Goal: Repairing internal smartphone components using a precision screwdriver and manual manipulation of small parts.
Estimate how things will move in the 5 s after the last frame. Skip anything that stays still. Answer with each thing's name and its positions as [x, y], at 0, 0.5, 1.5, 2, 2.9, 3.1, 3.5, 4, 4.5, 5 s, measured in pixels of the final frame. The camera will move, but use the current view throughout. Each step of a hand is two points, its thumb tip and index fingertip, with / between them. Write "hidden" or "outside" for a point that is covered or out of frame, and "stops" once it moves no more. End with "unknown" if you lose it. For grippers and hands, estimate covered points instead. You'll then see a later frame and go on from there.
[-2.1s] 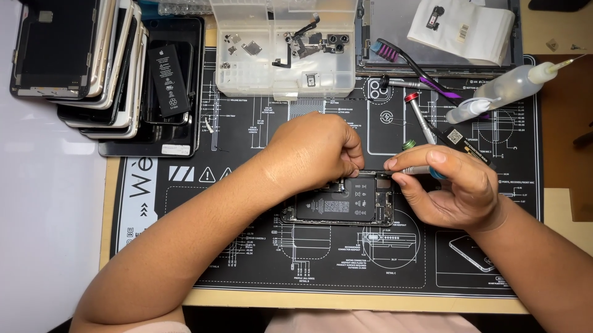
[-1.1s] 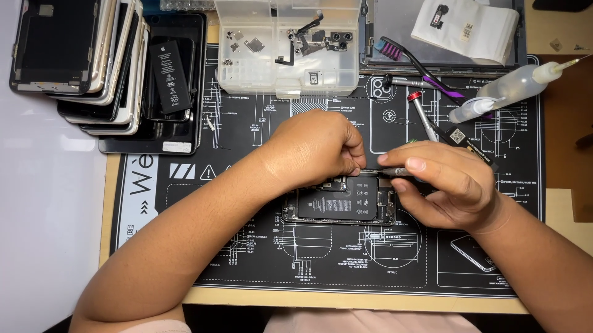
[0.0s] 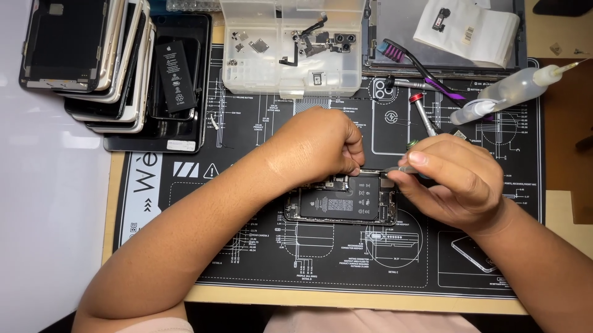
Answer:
blue-capped precision screwdriver: [402, 169] [399, 169] [400, 168] [430, 153] [418, 134] [424, 141] [389, 85] [360, 79] [423, 91] [412, 113]
left hand: [353, 172]/[355, 168] [352, 173]/[356, 167] [347, 171]/[357, 165] [342, 167]/[354, 168] [352, 172]/[321, 158] [350, 172]/[320, 159] [351, 174]/[322, 157] [351, 172]/[320, 161] [350, 173]/[315, 163] [335, 156]/[320, 164]
right hand: [393, 167]/[417, 159] [402, 168]/[417, 159] [397, 173]/[419, 155] [410, 156]/[471, 145] [409, 135]/[419, 131] [415, 142]/[422, 140] [390, 88]/[390, 77] [358, 82]/[358, 72] [414, 95]/[429, 71] [415, 113]/[447, 65]

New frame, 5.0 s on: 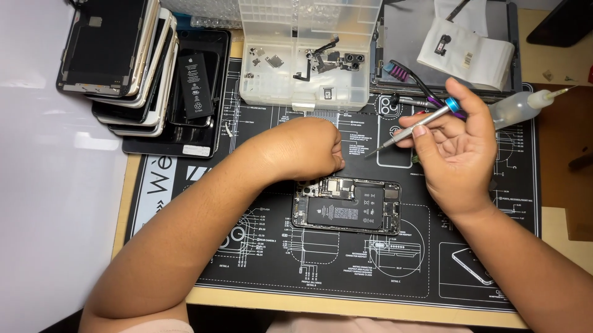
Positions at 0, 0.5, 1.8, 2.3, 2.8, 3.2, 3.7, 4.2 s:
blue-capped precision screwdriver: [415, 128] [412, 126] [411, 130] [409, 131] [417, 133] [415, 139] [415, 136] [419, 146]
left hand: [341, 166]/[327, 173] [340, 162]/[330, 168] [350, 161]/[357, 163] [349, 160]/[356, 163] [349, 163]/[356, 164] [354, 170]/[353, 176] [354, 180]/[350, 179] [351, 170]/[352, 174]
right hand: [418, 128]/[448, 86] [414, 126]/[438, 84] [409, 129]/[436, 93] [409, 129]/[434, 94] [416, 131]/[452, 88] [409, 140]/[442, 106] [408, 137]/[438, 102] [414, 152]/[454, 119]

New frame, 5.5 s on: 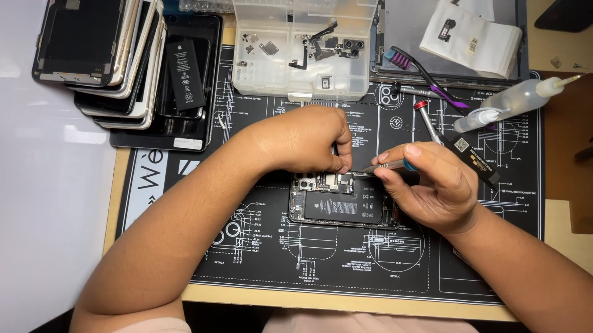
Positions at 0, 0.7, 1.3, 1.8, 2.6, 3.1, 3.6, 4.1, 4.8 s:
blue-capped precision screwdriver: [387, 166] [379, 173] [373, 172] [373, 172] [375, 171] [380, 165] [379, 169] [410, 170] [423, 184]
left hand: [344, 167]/[339, 165] [345, 168]/[339, 166] [345, 171]/[338, 167] [345, 169]/[339, 167] [341, 180]/[339, 176] [344, 171]/[340, 169] [347, 155]/[334, 160] [348, 154]/[338, 159] [308, 175]/[322, 172]
right hand: [381, 170]/[406, 148] [374, 179]/[391, 164] [375, 178]/[383, 161] [374, 180]/[384, 159] [373, 173]/[383, 157] [373, 169]/[395, 140] [373, 173]/[392, 149] [395, 178]/[466, 147] [429, 200]/[439, 197]

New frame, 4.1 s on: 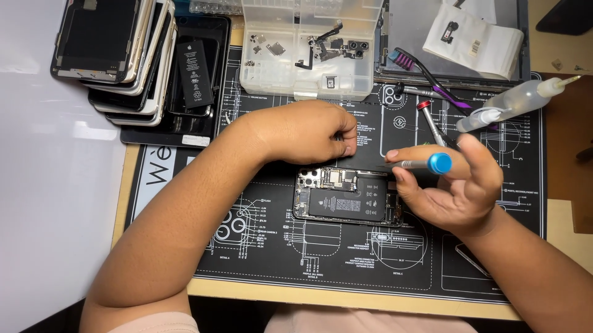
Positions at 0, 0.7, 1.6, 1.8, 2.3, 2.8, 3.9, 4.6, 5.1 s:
blue-capped precision screwdriver: [414, 164] [426, 181] [429, 176] [429, 176] hidden hidden hidden hidden hidden
green-capped precision screwdriver: [433, 152] [433, 152] [438, 153] [451, 127] [418, 124] [418, 122] [429, 122] [438, 127] [421, 136]
left hand: [352, 152]/[343, 157] [313, 172]/[326, 170] [303, 172]/[313, 178] [299, 155]/[307, 166] [314, 144]/[308, 147] [322, 140]/[315, 143] [365, 157]/[359, 142] [357, 148]/[362, 152] [365, 158]/[358, 153]
right hand: [398, 174]/[468, 142] [432, 198]/[441, 195] [442, 165]/[453, 172] [446, 147]/[457, 135] [404, 129]/[403, 119] [403, 127]/[402, 117] [411, 134]/[426, 93] [410, 142]/[493, 90] [397, 152]/[443, 120]

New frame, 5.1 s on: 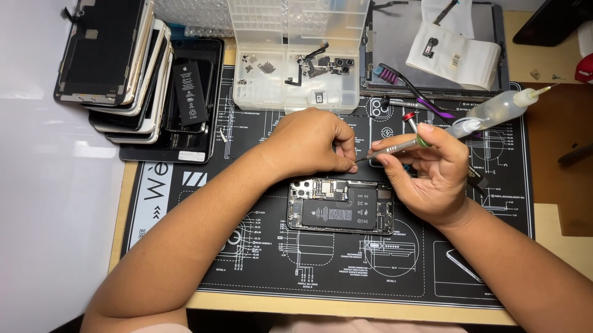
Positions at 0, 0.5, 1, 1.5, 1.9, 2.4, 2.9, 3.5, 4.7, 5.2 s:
green-capped precision screwdriver: [397, 149] [395, 147] [396, 144] [401, 142] [400, 144] [395, 144] [402, 160] [364, 175] [353, 172] [346, 177]
left hand: [354, 169]/[347, 164] [354, 168]/[347, 165] [352, 176]/[351, 160] [353, 174]/[356, 160] [353, 171]/[350, 165] [353, 171]/[349, 164] [330, 182]/[320, 177] [316, 179]/[316, 178] stops
right hand: [384, 162]/[423, 132] [383, 158]/[424, 126] [384, 158]/[422, 123] [386, 157]/[428, 123] [385, 156]/[427, 124] [382, 158]/[421, 124] [390, 170]/[438, 144] [357, 184]/[386, 152] [349, 178]/[365, 151] [340, 182]/[352, 162]

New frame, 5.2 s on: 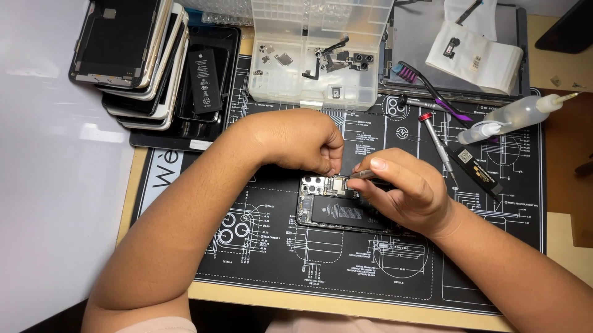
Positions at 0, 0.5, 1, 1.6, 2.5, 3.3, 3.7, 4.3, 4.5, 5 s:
green-capped precision screwdriver: [363, 174] [359, 174] [357, 176] [357, 176] [356, 176] [435, 162] [456, 153] [476, 140] [469, 141] [421, 150]
opened smartphone with exposed battery: [348, 204] [348, 204] [348, 204] [348, 204] [348, 204] [355, 204] [352, 183] [362, 179] stops
left hand: [329, 176]/[329, 176] [330, 176]/[328, 177] [330, 176]/[328, 176] [331, 177]/[328, 176] [334, 174]/[325, 176] [352, 222]/[369, 185] [354, 214]/[380, 176] [374, 200]/[392, 185] [373, 190]/[395, 168] [298, 168]/[297, 149]
right hand: [356, 179]/[372, 159] [353, 179]/[361, 160] [353, 181]/[360, 164] [354, 180]/[360, 163] [351, 180]/[358, 161] [418, 163]/[482, 154] [431, 155]/[508, 147] [453, 140]/[543, 139] [450, 140]/[535, 131] [408, 157]/[429, 125]

